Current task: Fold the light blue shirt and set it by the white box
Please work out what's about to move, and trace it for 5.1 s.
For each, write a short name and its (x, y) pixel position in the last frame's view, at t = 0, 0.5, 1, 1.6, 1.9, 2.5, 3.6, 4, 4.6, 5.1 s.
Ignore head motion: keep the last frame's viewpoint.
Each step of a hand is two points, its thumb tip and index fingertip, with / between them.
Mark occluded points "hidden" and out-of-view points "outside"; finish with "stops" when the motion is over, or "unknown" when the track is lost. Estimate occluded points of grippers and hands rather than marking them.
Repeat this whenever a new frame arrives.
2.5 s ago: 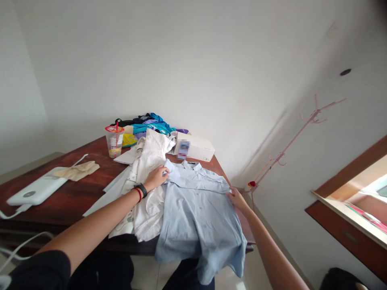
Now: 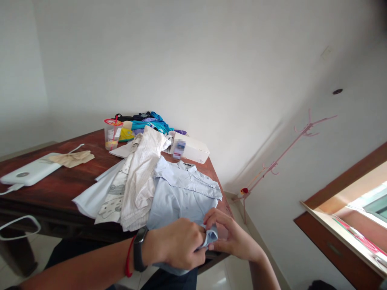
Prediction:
light blue shirt: (183, 205) (184, 204) (184, 208) (185, 211) (186, 212) (188, 210) (193, 208) (194, 207) (190, 192) (191, 196)
left hand: (205, 253)/(204, 254) (207, 254)/(201, 257) (198, 249)/(198, 241) (178, 219)/(175, 222) (177, 242)/(177, 220) (151, 248)/(159, 247) unknown
right hand: (209, 251)/(206, 231) (211, 249)/(206, 232) (229, 198)/(227, 205) (242, 186)/(239, 186) (243, 184)/(240, 187) (262, 195)/(259, 196) unknown

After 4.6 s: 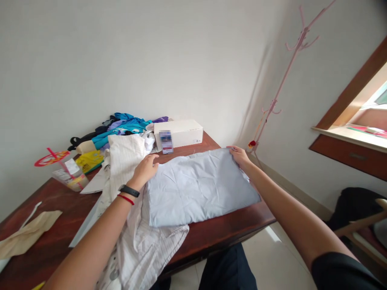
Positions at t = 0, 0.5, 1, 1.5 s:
left hand: (157, 163)/(158, 156) (158, 169)/(155, 164) (153, 168)/(154, 164) (146, 167)/(146, 160)
right hand: (229, 149)/(226, 148) (230, 153)/(227, 151) (229, 160)/(232, 152) (256, 157)/(257, 147)

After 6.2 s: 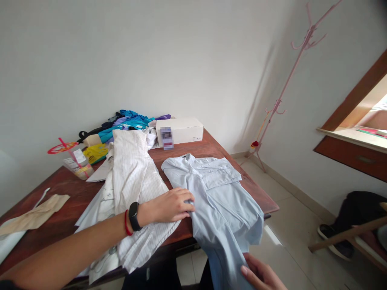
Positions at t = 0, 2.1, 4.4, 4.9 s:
light blue shirt: (219, 203) (210, 205) (197, 211) (192, 216)
left hand: (189, 215)/(193, 213) (184, 170)/(188, 168) (174, 172)/(177, 169) (179, 164)/(173, 149)
right hand: (238, 264)/(237, 268) (250, 261)/(243, 261) unknown

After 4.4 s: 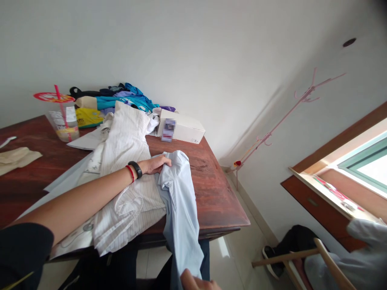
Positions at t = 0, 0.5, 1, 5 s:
light blue shirt: (181, 208) (179, 212) (178, 206) (192, 198)
left hand: (170, 165)/(173, 162) (178, 159)/(175, 143) (162, 161)/(167, 158) (187, 178)/(186, 178)

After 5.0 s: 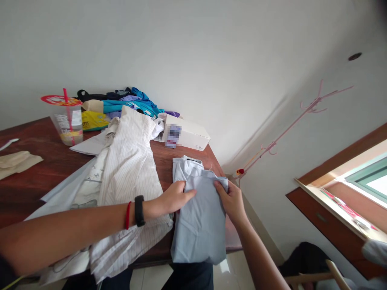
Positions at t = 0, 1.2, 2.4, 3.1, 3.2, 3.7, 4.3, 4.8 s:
light blue shirt: (200, 213) (196, 220) (193, 221) (192, 223) (203, 226) (205, 196) (198, 197) (198, 201)
left hand: (194, 191)/(193, 189) (182, 206)/(191, 193) (191, 231)/(201, 210) (182, 209)/(196, 209) (190, 217)/(201, 218) (201, 200)/(193, 211) (198, 186)/(187, 201) (192, 204)/(196, 186)
right hand: (216, 183)/(216, 191) (216, 206)/(213, 198) (211, 272)/(208, 250) (214, 262)/(205, 245) (229, 260)/(216, 247) (226, 180)/(221, 189) (205, 178)/(208, 175) (205, 188)/(208, 178)

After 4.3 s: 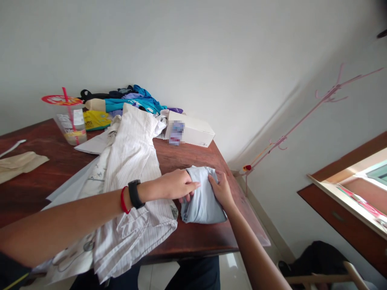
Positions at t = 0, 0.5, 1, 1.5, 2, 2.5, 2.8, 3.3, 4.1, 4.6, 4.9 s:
light blue shirt: (203, 196) (204, 199) (204, 199) (207, 202) (206, 201) (206, 201) (204, 191) (202, 185) (203, 186) (207, 186) (207, 186)
left hand: (203, 185)/(191, 201) (196, 203)/(201, 184) (199, 199)/(205, 184) (199, 199)/(201, 182) (198, 198)/(202, 180) (191, 180)/(190, 162) (192, 180)/(191, 163) (191, 173)/(190, 162) (193, 180)/(195, 176) (191, 178)/(194, 172) (192, 177)/(194, 173)
right hand: (211, 175)/(213, 173) (210, 186)/(213, 175) (212, 180)/(212, 173) (215, 189)/(216, 182) (219, 189)/(218, 182) (193, 198)/(193, 179) (191, 189)/(189, 174) (189, 184)/(187, 170) (211, 170)/(199, 167) (245, 168)/(229, 168) (240, 169)/(227, 168)

